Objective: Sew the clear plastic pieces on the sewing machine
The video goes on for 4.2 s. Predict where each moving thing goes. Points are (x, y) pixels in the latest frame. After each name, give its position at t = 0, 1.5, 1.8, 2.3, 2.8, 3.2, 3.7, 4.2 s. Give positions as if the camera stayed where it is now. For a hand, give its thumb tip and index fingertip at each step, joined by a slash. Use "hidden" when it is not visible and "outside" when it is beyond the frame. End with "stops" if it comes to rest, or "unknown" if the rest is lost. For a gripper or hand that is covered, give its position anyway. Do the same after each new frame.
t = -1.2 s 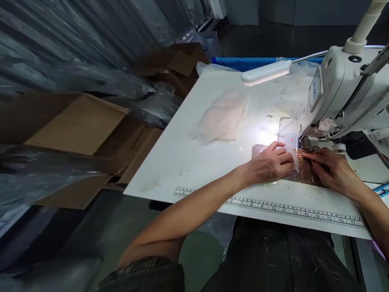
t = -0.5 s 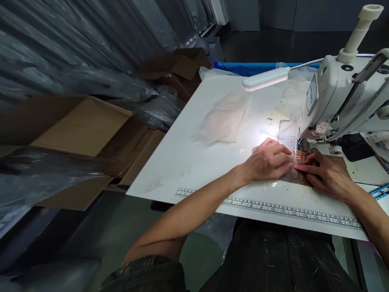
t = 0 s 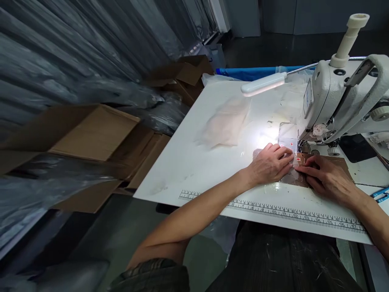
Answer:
left hand: (293, 164)/(293, 157) (293, 156)/(295, 150) (294, 156)/(294, 151) (292, 165)/(290, 165) (292, 166)/(289, 167) stops
right hand: (306, 173)/(295, 169) (305, 169)/(296, 161) stops

